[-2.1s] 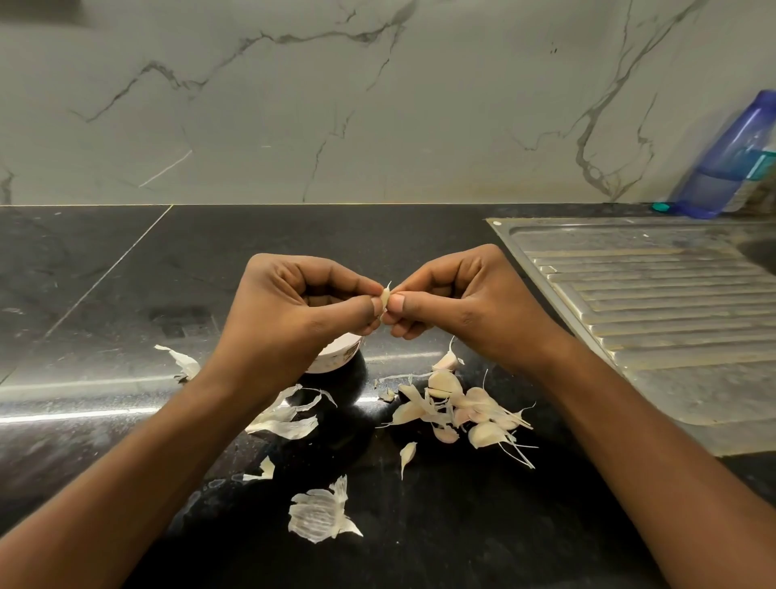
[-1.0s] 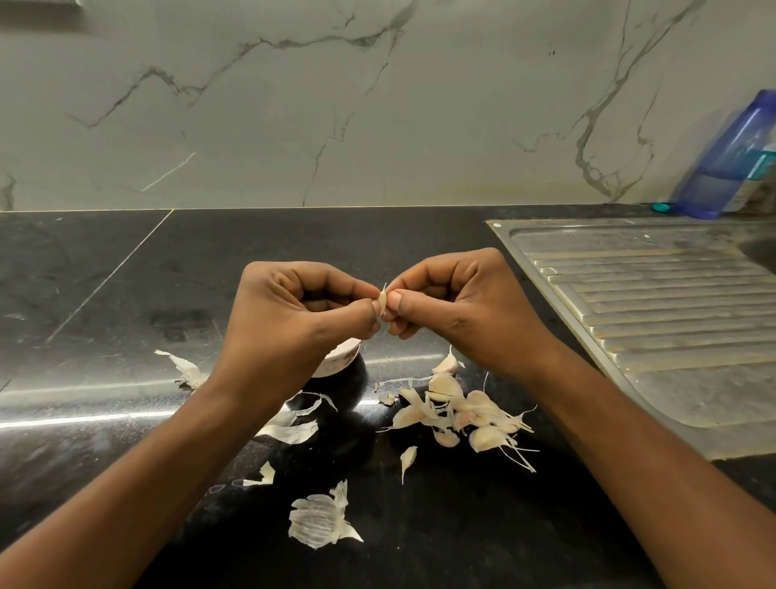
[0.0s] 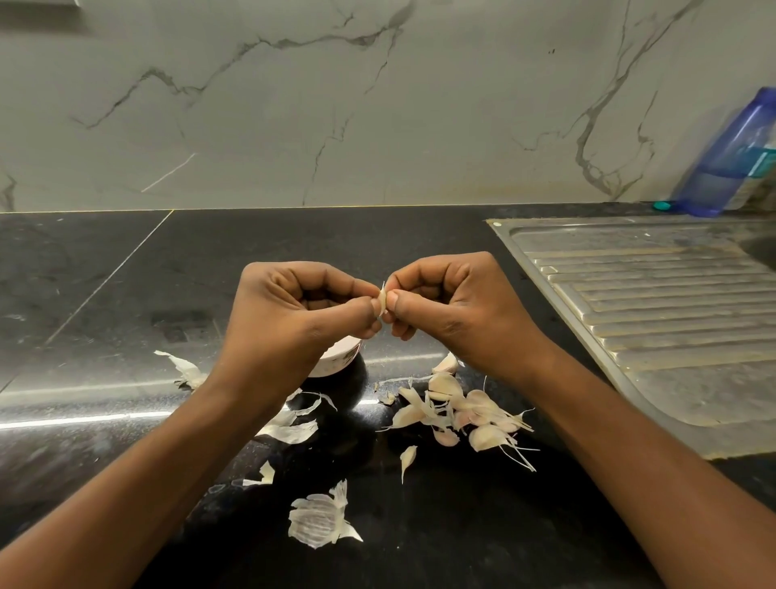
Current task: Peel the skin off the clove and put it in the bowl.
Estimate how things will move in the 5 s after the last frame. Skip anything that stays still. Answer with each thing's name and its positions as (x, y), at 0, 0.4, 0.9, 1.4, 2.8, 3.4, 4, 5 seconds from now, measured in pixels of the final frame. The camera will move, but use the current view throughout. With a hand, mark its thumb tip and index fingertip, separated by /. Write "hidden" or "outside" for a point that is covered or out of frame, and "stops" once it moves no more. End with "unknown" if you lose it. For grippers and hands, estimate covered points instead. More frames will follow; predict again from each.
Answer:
small slender garlic clove: (382, 300) (386, 289) (381, 283) (380, 286) (367, 275) (377, 290) (384, 300) (430, 302)
left hand: (375, 309)/(371, 297) (382, 304)/(381, 287) (369, 301)/(375, 286) (365, 301)/(373, 284) (348, 276)/(360, 272) (360, 287)/(367, 282) (368, 296)/(373, 289) (391, 339)/(396, 329)
right hand: (394, 298)/(385, 300) (395, 290)/(389, 292) (402, 286)/(396, 291) (416, 281)/(398, 280) (412, 282)/(406, 291) (406, 344)/(385, 361) (403, 327)/(390, 301) (436, 302)/(434, 301)

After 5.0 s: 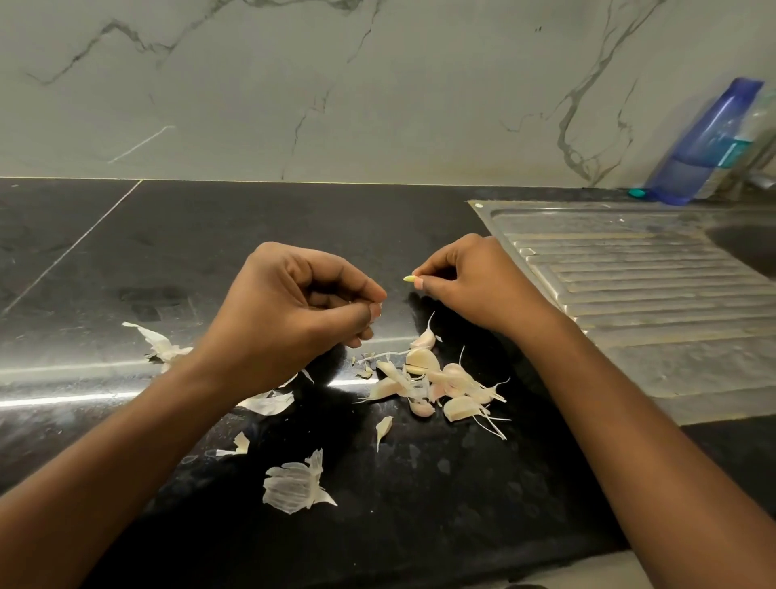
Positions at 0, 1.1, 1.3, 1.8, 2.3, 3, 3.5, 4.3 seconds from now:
small slender garlic clove: (410, 278) (412, 288) (412, 288) (412, 288) (331, 253) hidden hidden hidden
plump garlic clove: (424, 339) (414, 324) (409, 285) (443, 275) (390, 245) (379, 252) (395, 278) (356, 259)
left hand: (369, 311)/(374, 301) (377, 322)/(371, 328) (374, 313)/(370, 317) (344, 278)/(344, 278) (285, 219)/(285, 225) (310, 245)/(315, 250) (352, 277)/(351, 267) (346, 257)/(346, 249)
right hand: (415, 279)/(413, 277) (420, 332)/(408, 321) (418, 283)/(402, 279) (414, 287)/(414, 286) (340, 256)/(341, 256) (342, 268)/(334, 252) (386, 206)/(354, 217) (371, 237)/(343, 238)

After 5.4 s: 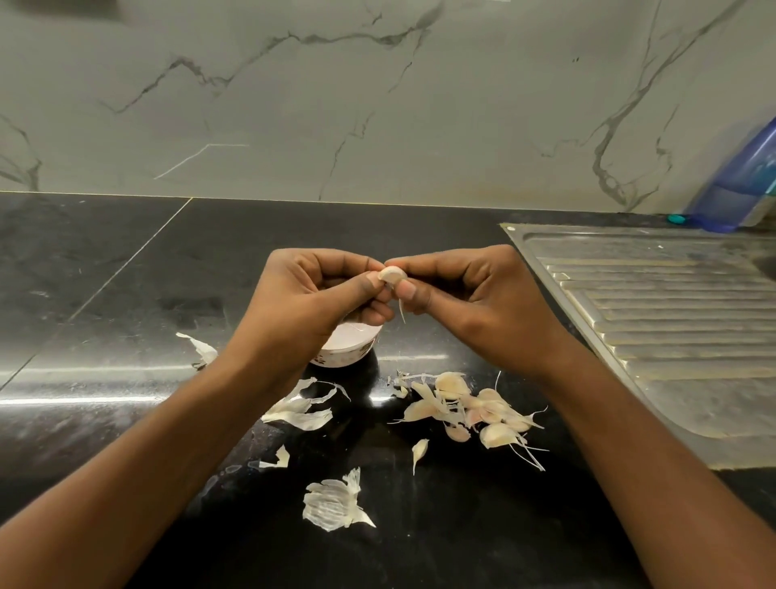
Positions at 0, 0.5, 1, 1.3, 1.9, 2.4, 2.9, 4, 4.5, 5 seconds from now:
plump garlic clove: (393, 276) (394, 277) (391, 276) (398, 271) (412, 257) (402, 277) (404, 283) (403, 303) (401, 300) (428, 260)
left hand: (382, 283)/(386, 277) (380, 285)/(386, 276) (380, 281)/(386, 276) (375, 282)/(384, 277) (379, 291)/(383, 291) (379, 296)/(387, 282) (388, 295)/(390, 283) (395, 301)/(393, 298) (390, 299)/(390, 301) (374, 293)/(383, 297)
right hand: (406, 289)/(393, 262) (406, 292)/(396, 265) (402, 294)/(393, 265) (414, 283)/(400, 257) (423, 273)/(412, 257) (425, 280)/(406, 264) (426, 282)/(405, 267) (422, 307)/(406, 286) (412, 309)/(399, 286) (443, 267)/(431, 248)

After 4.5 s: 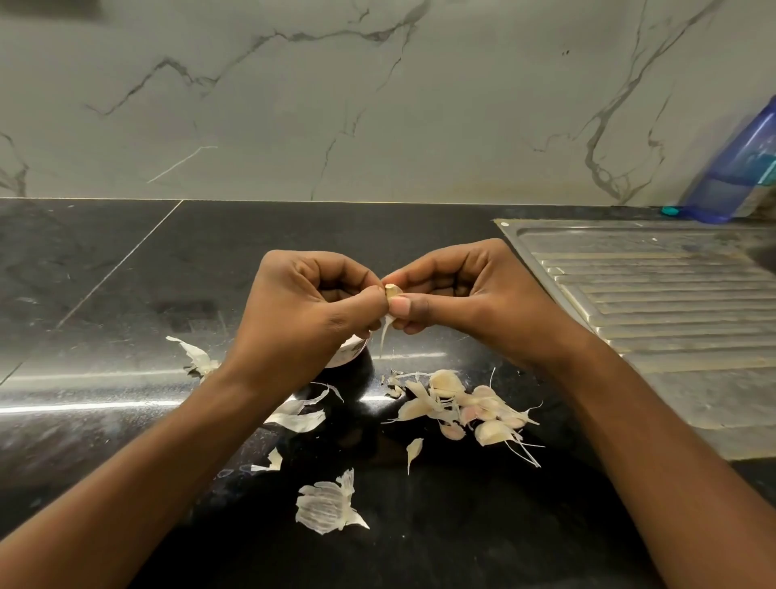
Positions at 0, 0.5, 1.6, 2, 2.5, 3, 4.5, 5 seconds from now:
plump garlic clove: (393, 298) (419, 256) (408, 289) (404, 295) (393, 298) (402, 283) (394, 278) (393, 279)
left hand: (382, 298)/(381, 299) (366, 292)/(374, 296) (373, 293)/(391, 288) (396, 295)/(392, 291) (383, 286)/(385, 295) (390, 286)/(388, 274) (379, 285)/(381, 283) (399, 295)/(388, 266)
right hand: (404, 307)/(390, 284) (434, 264)/(421, 245) (423, 293)/(408, 275) (419, 301)/(403, 280) (409, 304)/(393, 281) (419, 286)/(400, 262) (421, 284)/(412, 270) (415, 287)/(404, 273)

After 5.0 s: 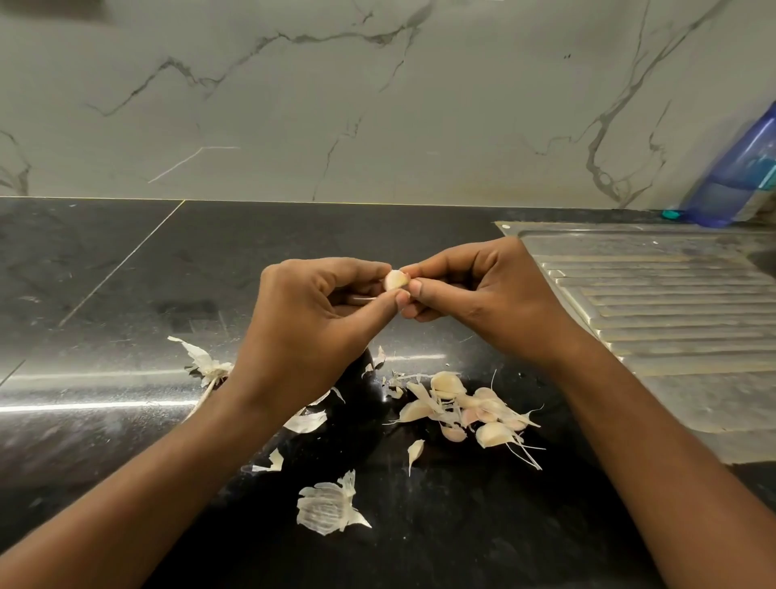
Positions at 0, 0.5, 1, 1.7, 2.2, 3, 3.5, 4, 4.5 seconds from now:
left hand: (402, 296)/(391, 268) (389, 294)/(385, 275) (386, 290)/(387, 270) (375, 285)/(392, 273) (383, 289)/(389, 273) (379, 296)/(390, 278) (400, 294)/(397, 255) (394, 289)/(393, 259) (398, 301)/(392, 273)
right hand: (417, 289)/(406, 275) (411, 285)/(400, 286) (423, 282)/(406, 281) (423, 290)/(421, 291) (426, 289)/(414, 289) (419, 290)/(416, 294) (425, 281)/(421, 287) (427, 283)/(429, 284) (418, 292)/(410, 294)

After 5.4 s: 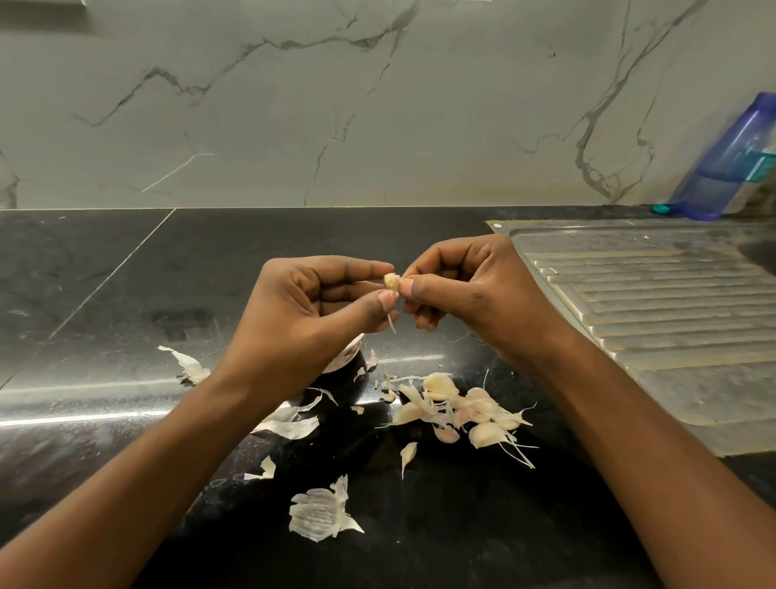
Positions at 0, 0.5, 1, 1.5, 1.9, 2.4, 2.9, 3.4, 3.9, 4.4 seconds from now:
plump garlic clove: (392, 283) (375, 272) (363, 260) (375, 271) (381, 281) (389, 294) (389, 287) (386, 287) (385, 282) (382, 282)
papery garlic skin strip with stem: hidden (398, 282) (405, 284) (402, 278) (392, 301) (383, 321) (386, 311) (381, 317) (382, 304) (389, 311)
left hand: (386, 303)/(388, 272) (367, 281)/(378, 263) (350, 269)/(363, 248) (358, 278)/(374, 253) (370, 289)/(384, 260) (376, 301)/(396, 273) (374, 296)/(395, 272) (375, 298)/(388, 274) (373, 292)/(386, 269) (382, 298)/(388, 277)
right hand: (407, 285)/(405, 291) (417, 280)/(414, 288) (426, 287)/(428, 315) (424, 264)/(436, 304) (425, 277)/(403, 283) (403, 288)/(400, 291) (409, 280)/(407, 285) (404, 286)/(399, 283) (409, 278)/(404, 275) (404, 278)/(401, 277)

